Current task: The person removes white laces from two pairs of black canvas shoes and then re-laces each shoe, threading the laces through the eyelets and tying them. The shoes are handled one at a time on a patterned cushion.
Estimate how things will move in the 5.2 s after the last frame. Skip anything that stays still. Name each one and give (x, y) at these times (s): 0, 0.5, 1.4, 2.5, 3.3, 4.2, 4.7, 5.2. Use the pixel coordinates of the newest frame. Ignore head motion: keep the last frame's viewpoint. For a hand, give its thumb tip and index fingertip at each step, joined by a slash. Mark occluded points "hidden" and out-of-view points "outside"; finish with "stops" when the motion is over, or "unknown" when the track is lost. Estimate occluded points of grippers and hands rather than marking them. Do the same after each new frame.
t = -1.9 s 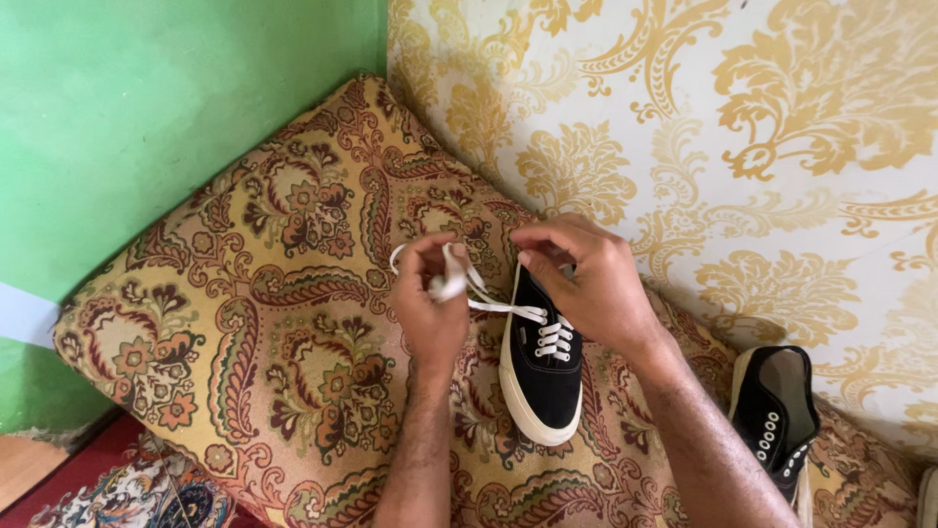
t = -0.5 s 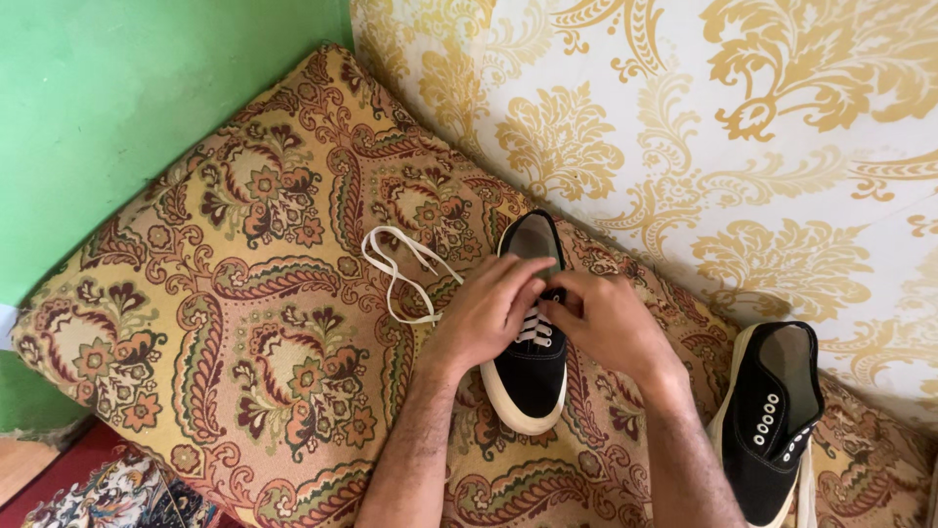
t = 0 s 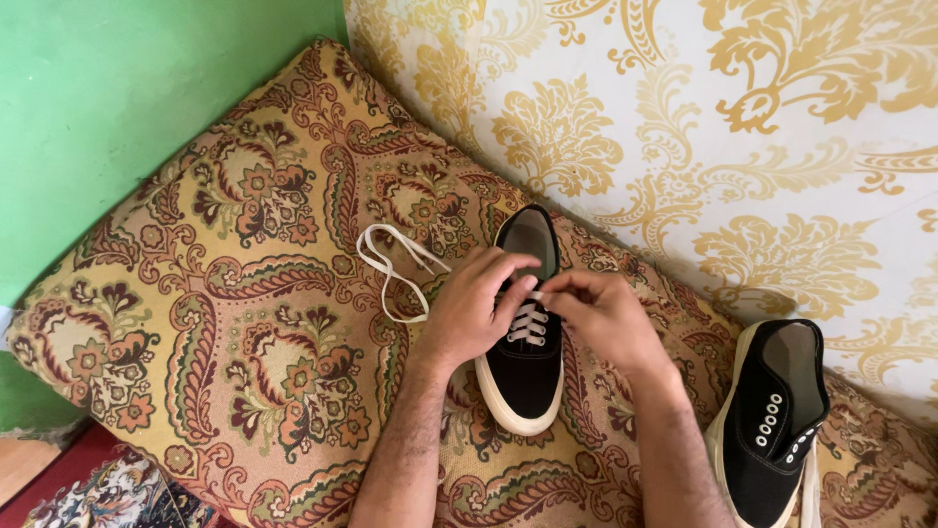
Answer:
white shoelace: (440, 305) (523, 318) (565, 290) (567, 323) (638, 286) (553, 315) (541, 322) (534, 323)
black canvas shoe: (523, 331) (530, 329) (529, 331) (542, 334) (540, 336) (538, 334) stops
left hand: (532, 281)/(532, 265) (526, 278)/(524, 276) (531, 303)/(525, 287) (575, 321)/(586, 295) (550, 297)/(547, 286) (536, 296)/(535, 287) (535, 317)/(534, 298) (540, 310)/(533, 302)
right hand: (547, 299)/(541, 298) (538, 315)/(547, 294) (644, 275)/(628, 274) (567, 304)/(559, 282) (735, 271)/(724, 263) (631, 278)/(625, 258) (563, 306)/(546, 277) (567, 300)/(556, 285)

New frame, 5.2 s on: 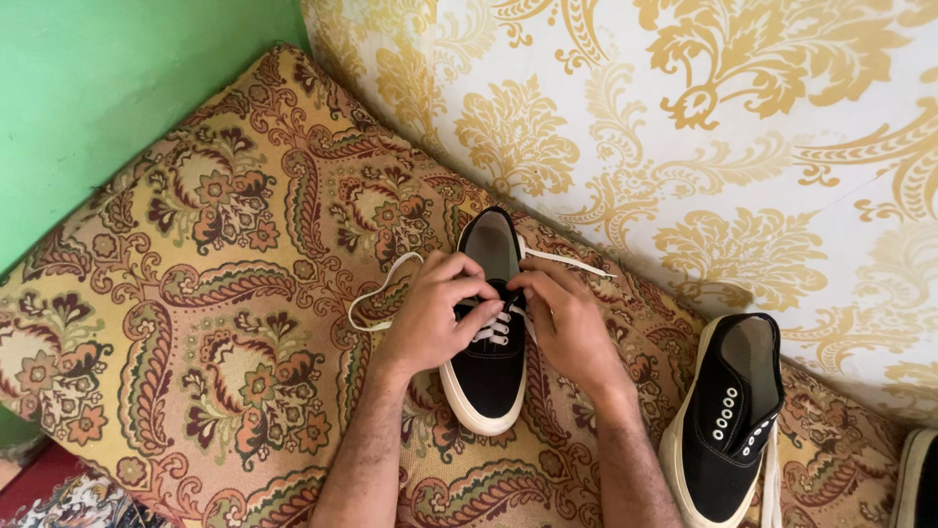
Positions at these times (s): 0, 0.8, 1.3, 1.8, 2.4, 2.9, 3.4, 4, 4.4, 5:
white shoelace: (494, 321) (478, 312) (482, 306) (489, 302) (504, 303) (468, 297) (472, 288) (483, 298) (449, 294) (429, 314)
left hand: (501, 308)/(494, 300) (506, 314)/(481, 308) (467, 274)/(469, 273) (485, 289)/(487, 274) (504, 312)/(513, 288) (458, 268)/(464, 257) (490, 288)/(490, 269) (502, 301)/(498, 285) (444, 265)/(448, 262) (403, 242)/(333, 219)
right hand: (527, 296)/(516, 282) (511, 298)/(515, 282) (514, 298)/(511, 280) (514, 296)/(513, 280) (535, 293)/(532, 277) (506, 303)/(504, 283) (511, 286)/(510, 273) (498, 252)/(499, 238) (472, 262)/(469, 241) (472, 283)/(474, 265)

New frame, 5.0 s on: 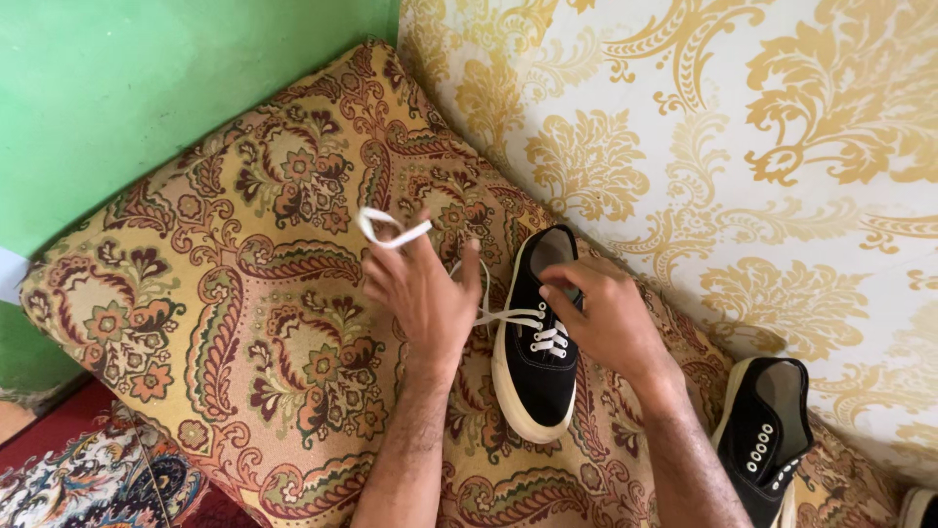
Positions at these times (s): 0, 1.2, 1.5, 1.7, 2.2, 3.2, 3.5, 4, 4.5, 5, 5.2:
white shoelace: (491, 314) (546, 324) (549, 327) (549, 331) (567, 312) (571, 305) (581, 303) (590, 298) (590, 340) (552, 299) (560, 301)
left hand: (476, 242)/(415, 208) (546, 307)/(529, 295) (544, 310)/(528, 298) (545, 306)/(528, 293) (543, 304)/(527, 296) (544, 308)/(535, 299) (544, 311)/(537, 300) (555, 314)/(546, 305) (564, 312)/(554, 305) (562, 294)/(560, 292) (572, 304)/(564, 298)
right hand: (543, 291)/(546, 275) (568, 323)/(562, 322) (566, 330)/(578, 347) (561, 346)/(594, 364) (623, 295)/(631, 308) (642, 267)/(609, 271) (681, 251)/(662, 261) (702, 239)/(667, 244) (653, 272)/(651, 283) (561, 327)/(554, 311) (565, 313)/(562, 321)

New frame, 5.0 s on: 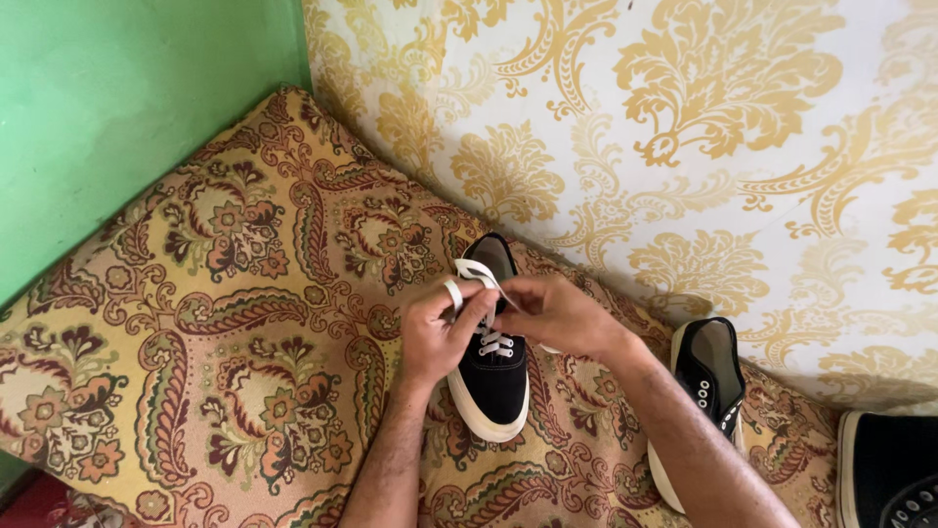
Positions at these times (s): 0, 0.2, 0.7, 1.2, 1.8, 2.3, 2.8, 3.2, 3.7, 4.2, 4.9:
white shoelace: (484, 301) (491, 301) (516, 331) (510, 337) (503, 351) (496, 356) (497, 354) (486, 352) (494, 357) (498, 378) (475, 356)
black canvas shoe: (490, 349) (490, 349) (490, 349) (490, 349) (490, 349) (485, 356) (486, 356) (490, 361) (490, 367) (488, 389) (487, 377)
left hand: (491, 294)/(489, 292) (499, 302)/(492, 298) (491, 301)/(482, 293) (448, 280)/(428, 285) (431, 308)/(397, 272) (480, 349)/(477, 314) (482, 343)/(474, 334) (472, 366)/(462, 356) (488, 367)/(483, 327) (492, 343)/(491, 336) (459, 352)/(459, 327)
right hand: (497, 325)/(489, 311) (500, 311)/(499, 318) (521, 297)/(522, 302) (585, 288)/(583, 283) (559, 327)/(557, 290) (513, 343)/(499, 313) (509, 350)/(501, 316) (497, 362)/(498, 333) (505, 346)/(504, 337) (510, 340)/(501, 331) (496, 332)/(493, 321)

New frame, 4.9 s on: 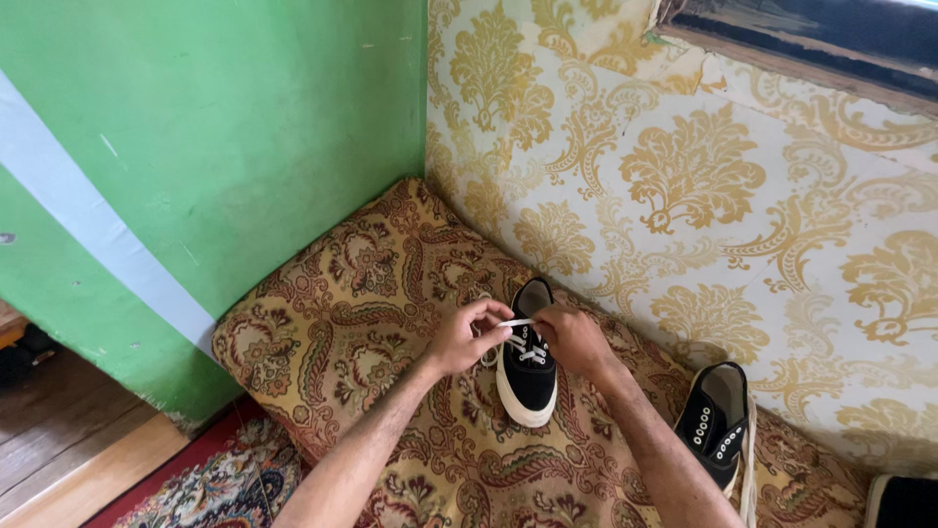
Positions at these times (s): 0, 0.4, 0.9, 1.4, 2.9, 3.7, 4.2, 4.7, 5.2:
white shoelace: (516, 329) (522, 334) (492, 337) (469, 314) (426, 363) (457, 356) (463, 349) (463, 351) (534, 351)
black canvas shoe: (528, 358) (528, 362) (521, 362) (523, 357) (512, 373) (527, 358) (530, 347) stops
left hand: (508, 333)/(510, 319) (524, 335)/(521, 310) (496, 304)/(503, 312) (447, 288)/(458, 282) (392, 301)/(374, 279) (535, 330)/(518, 313) (537, 329)/(516, 311) (525, 326)/(510, 319) (520, 326)/(511, 325)
right hand: (536, 327)/(535, 320) (528, 304)/(519, 296) (511, 308)/(502, 285) (510, 312)/(510, 308) (439, 331)/(434, 297) (544, 342)/(544, 324) (541, 348)/(544, 333) (539, 349)/(535, 335) (551, 338)/(547, 351)

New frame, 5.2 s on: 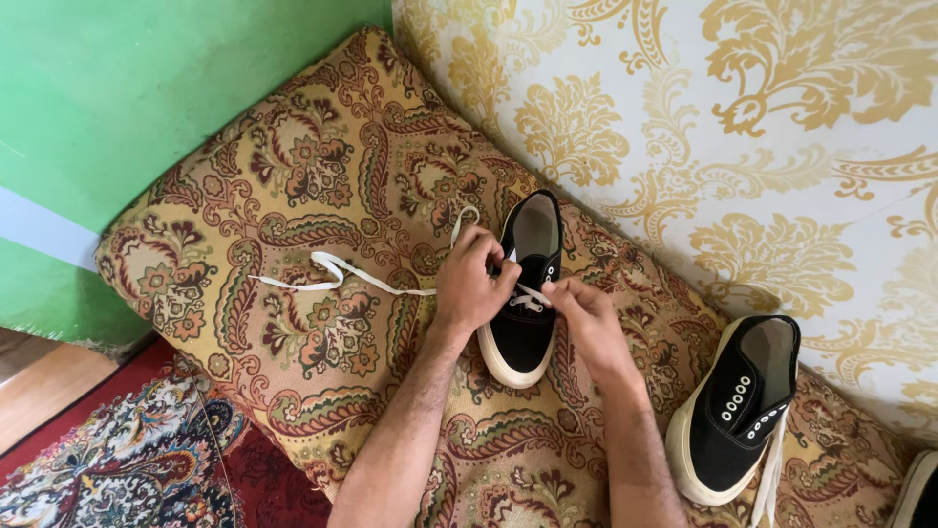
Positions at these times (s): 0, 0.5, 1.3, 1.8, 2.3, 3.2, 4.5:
white shoelace: (525, 298) (528, 295) (543, 293) (557, 293) (569, 321) (583, 295) (553, 303)
black canvas shoe: (523, 296) (524, 295) (527, 296) (528, 295) (530, 277) (531, 296) (536, 294)
left hand: (510, 264)/(498, 261) (505, 262)/(495, 257) (525, 280)/(530, 272) (532, 285)/(530, 273) (578, 318)/(583, 303) (545, 291)/(542, 274) (531, 308)/(544, 287)
right hand: (549, 285)/(543, 300) (576, 291)/(574, 305) (595, 284)/(567, 285) (648, 297)/(626, 304) (555, 313)/(550, 275) (700, 289)/(695, 274) (643, 290)/(662, 253)

